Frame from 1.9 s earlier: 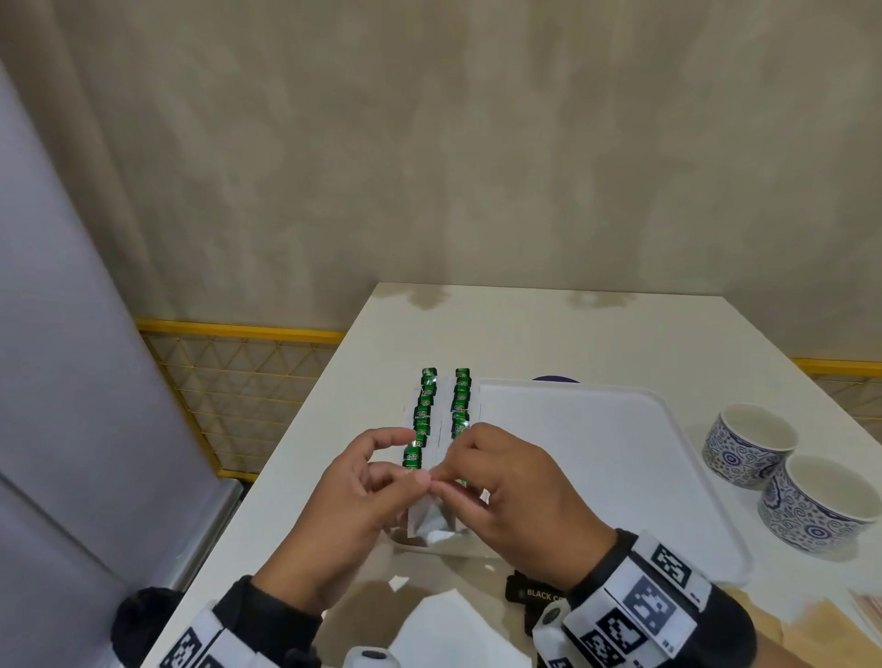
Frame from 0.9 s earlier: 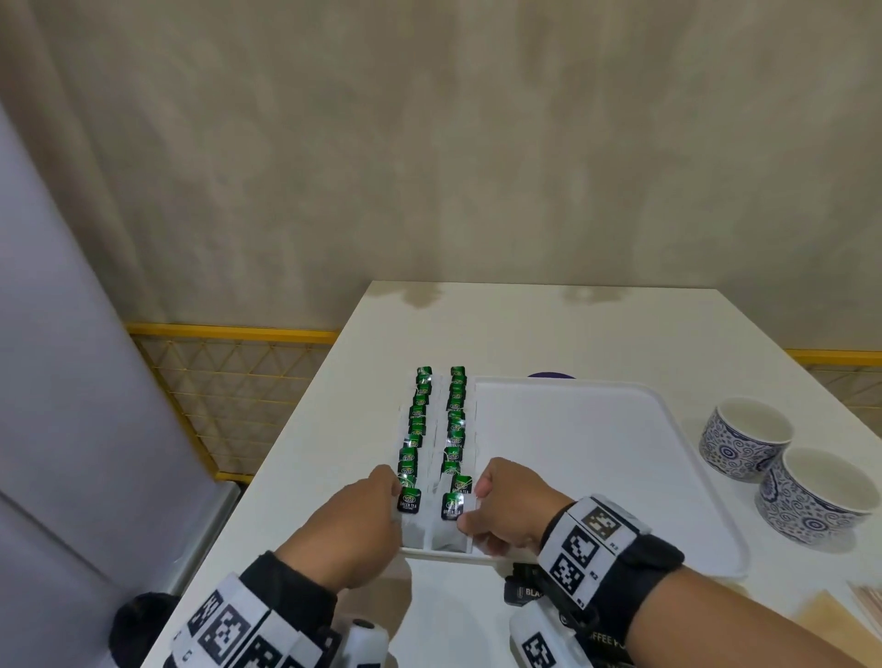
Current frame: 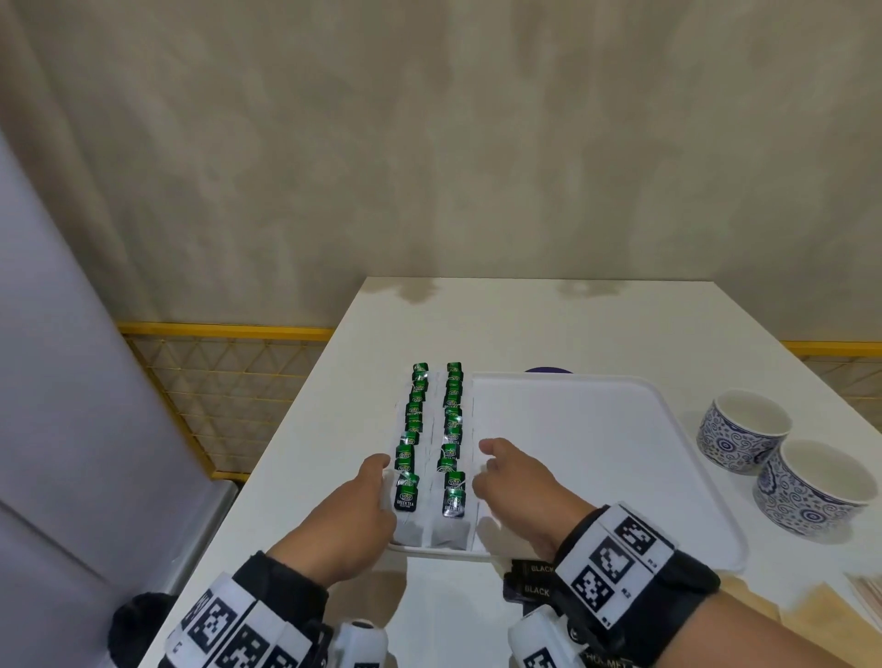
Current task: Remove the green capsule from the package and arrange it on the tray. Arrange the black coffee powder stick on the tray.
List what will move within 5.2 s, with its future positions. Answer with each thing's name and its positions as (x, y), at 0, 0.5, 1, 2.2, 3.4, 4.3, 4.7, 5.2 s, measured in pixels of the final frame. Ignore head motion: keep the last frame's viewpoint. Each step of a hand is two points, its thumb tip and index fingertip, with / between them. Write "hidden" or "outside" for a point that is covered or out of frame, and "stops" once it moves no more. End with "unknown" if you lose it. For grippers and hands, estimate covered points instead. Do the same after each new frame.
bunch of black coffee sticks: hidden hidden hidden outside outside outside (496, 655) (471, 481)
left hand: (386, 502)/(393, 448) (399, 518)/(414, 456) (394, 522)/(410, 461) (327, 600)/(370, 547) (385, 621)/(421, 583) (395, 623)/(427, 579) (389, 615)/(421, 580) (473, 560)/(469, 465)
right hand: (483, 479)/(481, 438) (486, 412)/(485, 425) (476, 445)/(479, 462) (525, 500)/(522, 468) outside/(568, 612) outside/(557, 620) (531, 623)/(546, 629) (498, 524)/(507, 505)

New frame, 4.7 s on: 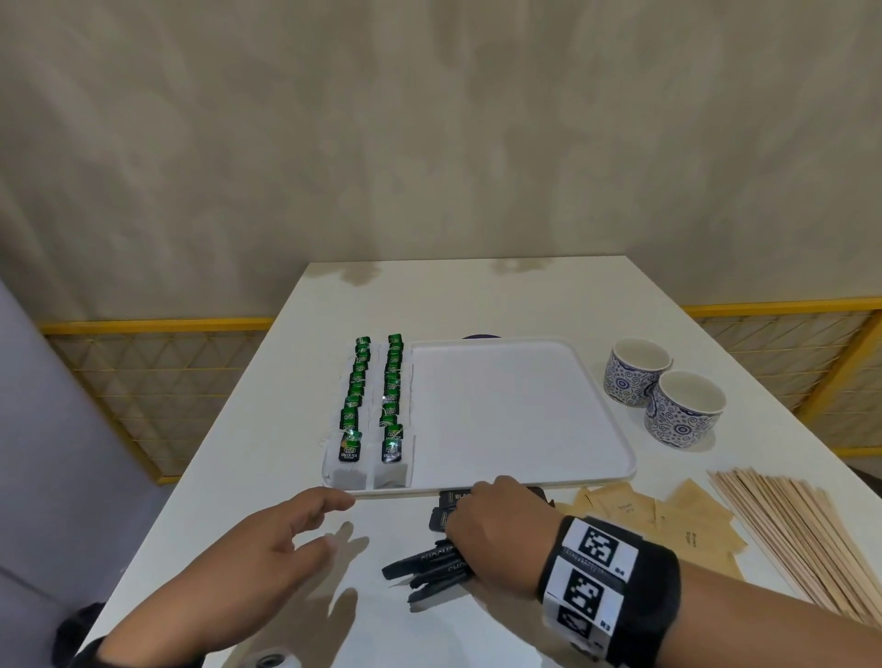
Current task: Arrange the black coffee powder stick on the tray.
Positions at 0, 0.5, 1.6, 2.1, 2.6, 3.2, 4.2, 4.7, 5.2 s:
bunch of black coffee sticks: (434, 567) (398, 413) (345, 419) (337, 431) (328, 435) (320, 440) (354, 406) (360, 400) (347, 400)
black coffee powder stick: hidden hidden (369, 388) (383, 394) (382, 406) (455, 362) (431, 344) stops
black coffee powder stick: hidden hidden hidden hidden hidden hidden hidden (387, 395) (412, 360)
left hand: (334, 534)/(361, 503) (391, 455)/(397, 401) (358, 393)/(386, 386) (352, 398)/(370, 396) (356, 393)/(360, 408) (334, 400)/(336, 414) (367, 378)/(380, 381) (375, 376)/(378, 375) (374, 371)/(374, 370)
right hand: (461, 535)/(475, 540) (421, 443)/(427, 426) (400, 409)/(409, 410) (419, 414)/(416, 411) (396, 421)/(402, 395) (470, 355)/(470, 352) (460, 343)/(460, 348) (433, 337)/(440, 345) (420, 368)/(425, 370)

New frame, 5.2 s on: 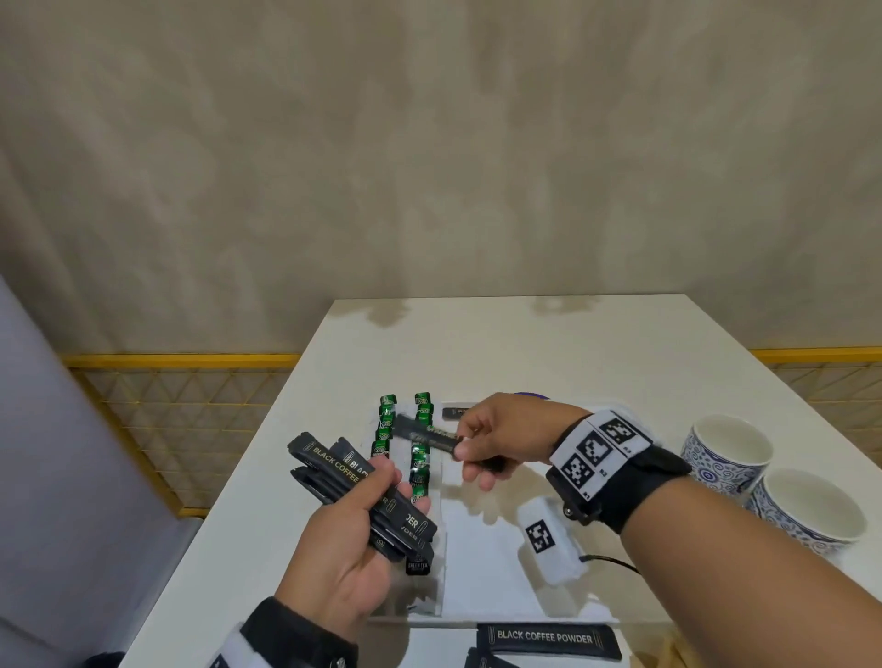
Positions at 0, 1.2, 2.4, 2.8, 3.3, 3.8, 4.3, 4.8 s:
bunch of black coffee sticks: (365, 500) (367, 510) (406, 519) (377, 526) (378, 529) (386, 534) (391, 532) (390, 520)
black coffee powder stick: (445, 442) (468, 428) hidden hidden (469, 430) stops
black coffee powder stick: hidden hidden (401, 468) (483, 440) (479, 452) (469, 438) stops
black coffee powder stick: hidden hidden hidden (399, 516) (400, 518) (405, 523) (407, 519) (421, 490)
left hand: (398, 463)/(399, 465) (397, 487)/(399, 475) (451, 510)/(448, 488) (417, 505)/(418, 484) (417, 508)/(418, 490) (421, 509)/(422, 492) (413, 516)/(422, 495) (424, 500)/(433, 486)
right hand: (454, 453)/(460, 456) (497, 424)/(485, 432) (399, 488)/(420, 475) (480, 435)/(484, 438) (503, 452)/(496, 441) (497, 426)/(488, 430) (490, 427)/(479, 428) (427, 512)/(429, 492)

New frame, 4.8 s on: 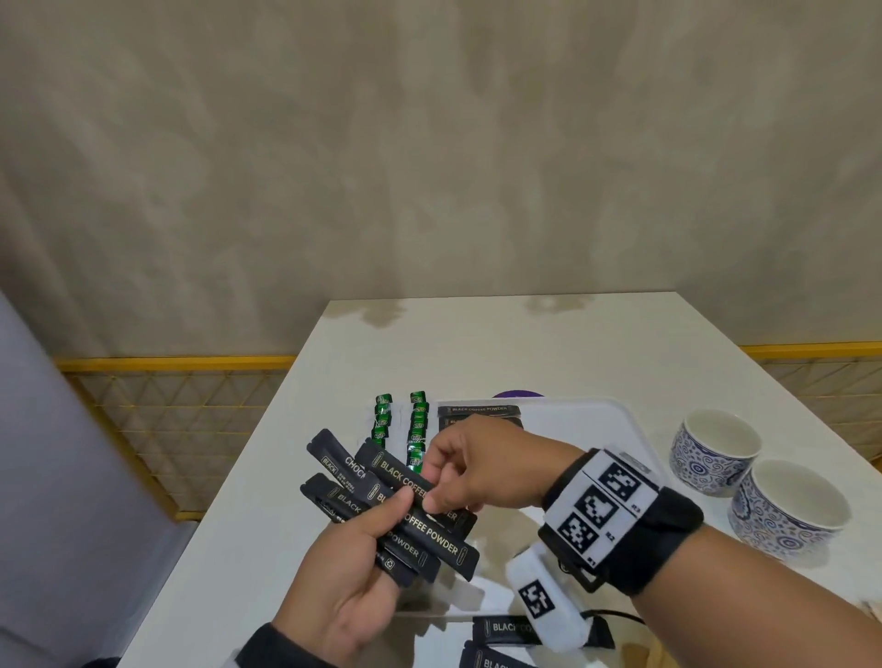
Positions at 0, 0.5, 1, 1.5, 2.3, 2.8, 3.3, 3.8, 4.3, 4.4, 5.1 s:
bunch of black coffee sticks: (386, 516) (385, 524) (386, 530) (390, 528) (364, 523) (371, 530) (372, 533) (375, 529) (381, 566) (381, 559) (364, 531)
black coffee powder stick: (416, 486) (486, 484) (463, 460) (460, 454) (460, 480) stops
black coffee powder stick: (425, 532) (419, 541) (414, 542) (415, 540) (488, 493) (477, 488) (461, 469) hidden hidden hidden hidden
black coffee powder stick: hidden hidden hidden hidden (338, 477) (353, 479) (356, 483) (370, 483) (420, 499) (429, 485) (434, 512)
left hand: (419, 496)/(428, 482) (406, 502)/(411, 491) (403, 523)/(412, 497) (405, 524)/(411, 501) (394, 495)/(404, 503) (402, 496)/(414, 497) (407, 501)/(413, 502) (411, 503)/(415, 486) (405, 480)/(432, 529) (379, 468)/(438, 496) (421, 501)/(412, 527)
right hand: (422, 507)/(424, 488) (502, 477)/(499, 465) (491, 455)/(473, 452) (489, 445)/(480, 448) (492, 496)/(489, 482) (500, 495)/(492, 475) (487, 464)/(481, 459) (409, 485)/(422, 485) (432, 487)/(417, 472) (440, 479)/(435, 477) (417, 530)/(416, 499)

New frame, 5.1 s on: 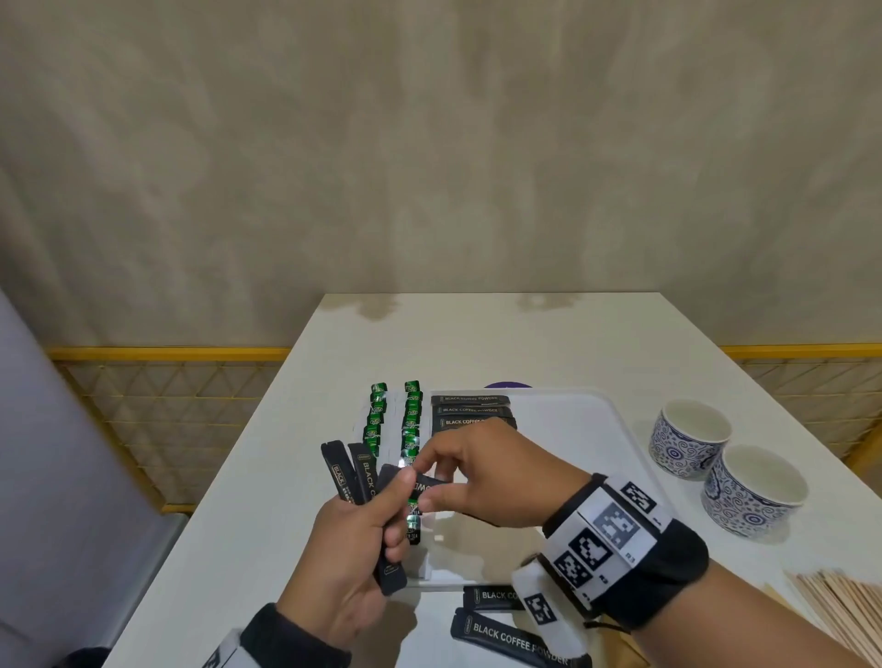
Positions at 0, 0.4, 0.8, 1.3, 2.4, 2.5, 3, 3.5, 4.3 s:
bunch of black coffee sticks: (365, 503) (369, 499) (355, 507) (373, 519) (365, 511) (365, 511) (348, 528) (361, 528) hidden
black coffee powder stick: (430, 486) (447, 453) (483, 474) (474, 475) hidden hidden (466, 480) stops
black coffee powder stick: hidden hidden hidden hidden (398, 483) (400, 477) (492, 498) (473, 496) hidden
left hand: (418, 475)/(410, 500) (426, 484)/(421, 478) (400, 483)/(392, 475) (403, 501)/(400, 477) (409, 489)/(414, 466) (409, 482)/(413, 467) (364, 474)/(374, 482) (380, 487)/(390, 481) (394, 482)/(401, 467)
right hand: (414, 502)/(413, 475) (450, 448)/(465, 431) (514, 466)/(521, 478) (497, 481)/(484, 468) (423, 505)/(430, 477) (418, 505)/(425, 477) (514, 487)/(515, 489) (503, 504)/(490, 487) (412, 502)/(418, 490)

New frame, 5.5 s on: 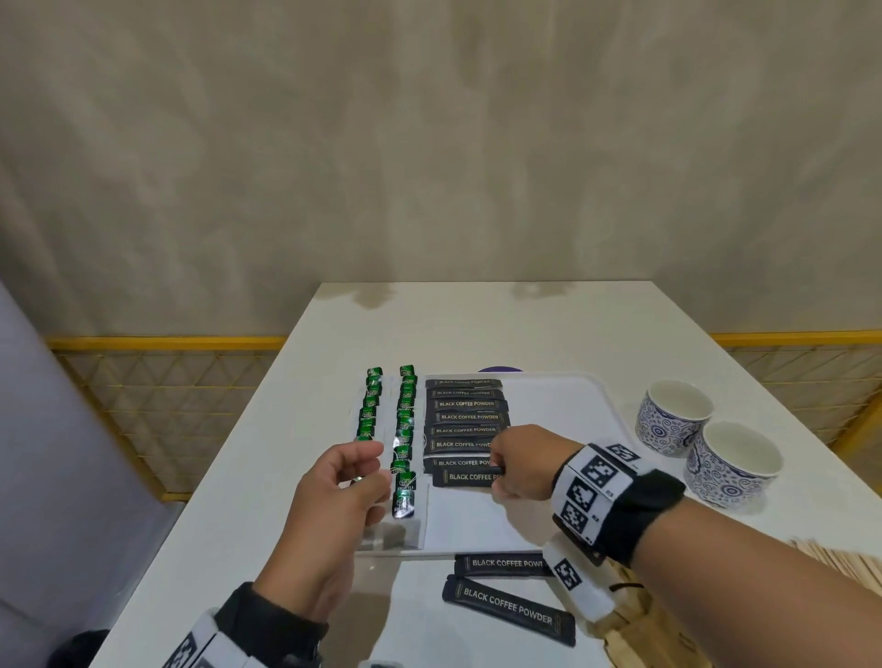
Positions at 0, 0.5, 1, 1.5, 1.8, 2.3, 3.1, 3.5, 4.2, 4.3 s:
black coffee powder stick: (460, 464) (460, 464) (442, 461) (459, 475) stops
black coffee powder stick: (471, 477) (456, 483) (454, 479) (453, 477) (463, 489) stops
black coffee powder stick: (507, 565) (507, 565) (507, 565) (507, 565) (507, 565) (471, 578) (436, 511) (405, 513) (386, 469) (374, 463)
black coffee powder stick: (509, 609) (509, 609) (509, 609) (509, 609) (509, 609) (477, 602) (441, 520) (417, 521) (463, 487) (479, 494)
left hand: (387, 474)/(385, 448) (382, 473)/(383, 449) (382, 474)/(383, 451) (383, 474)/(384, 453) (382, 475)/(385, 456) (379, 490)/(386, 477) (422, 503)/(432, 524) (420, 504)/(431, 493) (372, 472)/(372, 463) (350, 472)/(356, 459)
right hand: (500, 484)/(507, 478) (485, 482)/(470, 477) (483, 475)/(471, 470) (480, 474)/(466, 466) (475, 511)/(476, 498) (514, 586)/(530, 589) (466, 512)/(455, 513) (451, 503)/(443, 517) (503, 477)/(507, 476) (516, 483)/(520, 482)

